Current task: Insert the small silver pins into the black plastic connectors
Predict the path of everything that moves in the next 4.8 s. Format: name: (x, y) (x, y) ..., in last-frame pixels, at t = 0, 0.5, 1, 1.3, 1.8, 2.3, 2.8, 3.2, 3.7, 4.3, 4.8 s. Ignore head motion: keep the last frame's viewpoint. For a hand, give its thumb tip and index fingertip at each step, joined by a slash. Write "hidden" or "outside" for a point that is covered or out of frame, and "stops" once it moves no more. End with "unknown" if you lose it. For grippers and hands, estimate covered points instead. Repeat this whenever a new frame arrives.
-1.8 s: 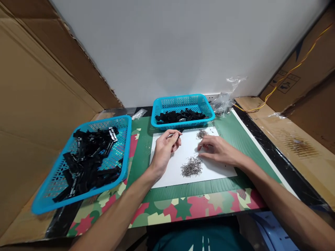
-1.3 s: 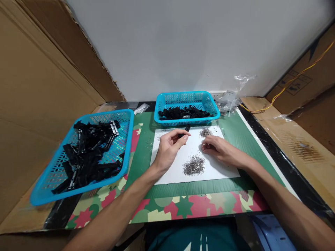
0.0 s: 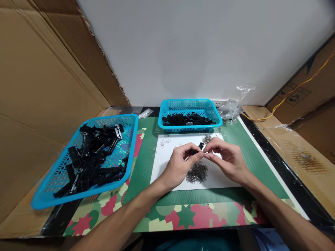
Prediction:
black plastic connector: (199, 148) (204, 155) (203, 150) (200, 147) (198, 145) (199, 146) (198, 139) (203, 145) stops
thin silver metal rod: hidden hidden hidden hidden hidden hidden (225, 158) (226, 160) (226, 162) (224, 165) (228, 167)
left hand: (207, 154)/(202, 157) (211, 162)/(206, 163) (206, 158)/(206, 164) (203, 156)/(203, 163) (202, 153)/(201, 160) (202, 157)/(204, 161) (196, 152)/(201, 147) (197, 155)/(199, 151) stops
right hand: (205, 154)/(204, 154) (209, 156)/(210, 159) (207, 158)/(208, 161) (205, 157)/(204, 158) (204, 156)/(204, 157) (205, 154)/(204, 156) (210, 153)/(208, 155) (211, 153)/(208, 153) (210, 153)/(207, 155) stops

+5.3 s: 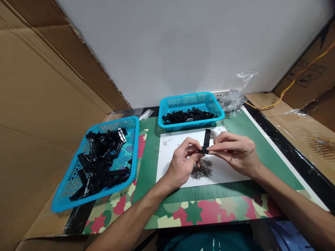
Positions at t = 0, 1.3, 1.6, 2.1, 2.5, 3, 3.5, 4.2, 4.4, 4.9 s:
black plastic connector: (206, 142) (203, 147) (204, 148) (200, 149) (200, 149) (199, 150) (195, 151) (200, 135) (180, 114) hidden
left hand: (205, 152)/(199, 151) (199, 150)/(200, 147) (200, 151)/(202, 147) (201, 151)/(200, 149) (201, 150)/(201, 149) (202, 151)/(200, 153) (197, 152)/(199, 152) (194, 140)/(193, 135) (186, 112)/(185, 109) (182, 106)/(182, 108)
right hand: (212, 150)/(207, 152) (213, 141)/(199, 136) (211, 135)/(210, 134) (198, 133)/(201, 142) (197, 136)/(201, 144) (195, 136)/(201, 146) (196, 136)/(200, 147) (227, 118)/(220, 128) (217, 120)/(210, 126) (213, 121)/(210, 132)

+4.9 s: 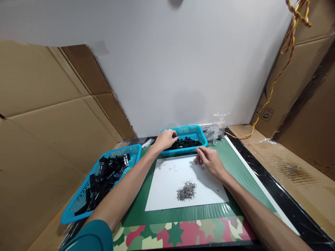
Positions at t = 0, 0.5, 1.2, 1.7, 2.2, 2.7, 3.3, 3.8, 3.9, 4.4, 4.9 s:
black plastic connector: hidden hidden hidden (125, 183) (125, 160) (178, 157) (183, 164) (186, 165) (186, 165) (185, 164) (184, 162)
thin silver metal rod: hidden hidden hidden hidden hidden (193, 165) (197, 169) (194, 170) (194, 170) (193, 168) (199, 161)
left hand: (177, 137)/(177, 138) (160, 145)/(160, 149) (133, 183)/(131, 185) (135, 185)/(129, 188) (122, 155)/(125, 155) (182, 156)/(178, 158) (184, 164)/(188, 164) (189, 166)/(188, 168) (188, 166)/(188, 169) (186, 164)/(187, 168) (184, 165)/(185, 159)
right hand: (197, 149)/(196, 158) (196, 158)/(194, 160) (179, 175)/(179, 176) (180, 174)/(179, 174) (177, 169)/(178, 172) (192, 165)/(190, 162) (189, 167)/(195, 164) (188, 168)/(193, 165) (188, 167)/(193, 165) (189, 167)/(189, 168) (195, 160)/(199, 163)

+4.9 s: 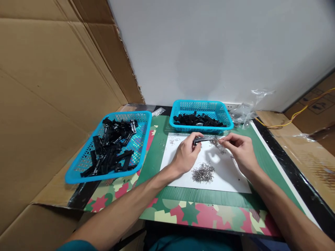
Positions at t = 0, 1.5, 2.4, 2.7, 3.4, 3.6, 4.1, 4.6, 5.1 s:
black plastic connector: (202, 139) (207, 151) (208, 154) (208, 154) (207, 153) (206, 152) (207, 152) (202, 153) (203, 152)
thin silver metal rod: (222, 142) (217, 150) (218, 150) (218, 150) (218, 150) (219, 146) (220, 146) (212, 152) (210, 154)
left hand: (201, 143)/(203, 137) (213, 158)/(203, 155) (215, 160)/(204, 161) (214, 160)/(204, 160) (213, 158)/(204, 158) (213, 157)/(207, 155) (212, 155)/(208, 154) (205, 155)/(205, 157) (203, 154)/(205, 158)
right hand: (218, 141)/(221, 144) (216, 151)/(217, 155) (216, 152)/(218, 156) (217, 152)/(219, 156) (218, 151)/(215, 153) (219, 146)/(216, 150) (220, 149)/(219, 153) (212, 156)/(209, 159) (212, 156)/(206, 158)

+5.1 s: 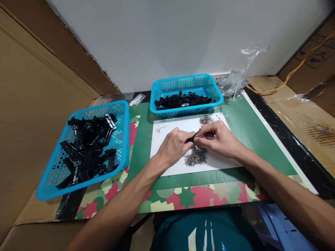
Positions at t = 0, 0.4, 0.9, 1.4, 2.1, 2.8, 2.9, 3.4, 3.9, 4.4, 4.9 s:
black plastic connector: (192, 137) (193, 137) (195, 136) (194, 136) (192, 131) (196, 120) stops
thin silver metal rod: (198, 138) (200, 138) hidden hidden hidden hidden hidden (206, 137) (205, 140) (205, 141) (208, 136)
left hand: (192, 139)/(195, 143) (194, 140)/(194, 144) (200, 140)/(195, 142) (199, 138)/(194, 142) (192, 137)/(198, 123) (194, 128)/(202, 120) (194, 128)/(202, 120) (194, 129)/(199, 116) (194, 129)/(198, 117) (195, 129)/(201, 118) (192, 125)/(199, 121)
right hand: (200, 140)/(195, 144) (196, 140)/(195, 141) (201, 124)/(199, 125) (200, 123)/(200, 129) (197, 135)/(194, 137) (203, 130)/(198, 133) (202, 130)/(199, 134) (201, 129)/(199, 131) (204, 130)/(199, 134) (203, 132)/(197, 135) (201, 132)/(195, 123)

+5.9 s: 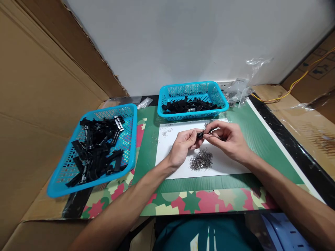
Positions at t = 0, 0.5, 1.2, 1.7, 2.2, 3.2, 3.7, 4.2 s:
left hand: (202, 130)/(209, 136) (202, 131)/(210, 136) (204, 132)/(212, 133) (206, 134)/(213, 135) (205, 134)/(212, 135) (205, 135)/(214, 137) (207, 135)/(213, 135) (201, 132)/(203, 144)
right hand: (204, 137)/(206, 137) (204, 136)/(207, 137) (204, 140)/(210, 138) (204, 143)/(215, 141) (203, 144)/(214, 142) (203, 145)/(214, 143) (203, 142)/(213, 141) (208, 136)/(205, 137)

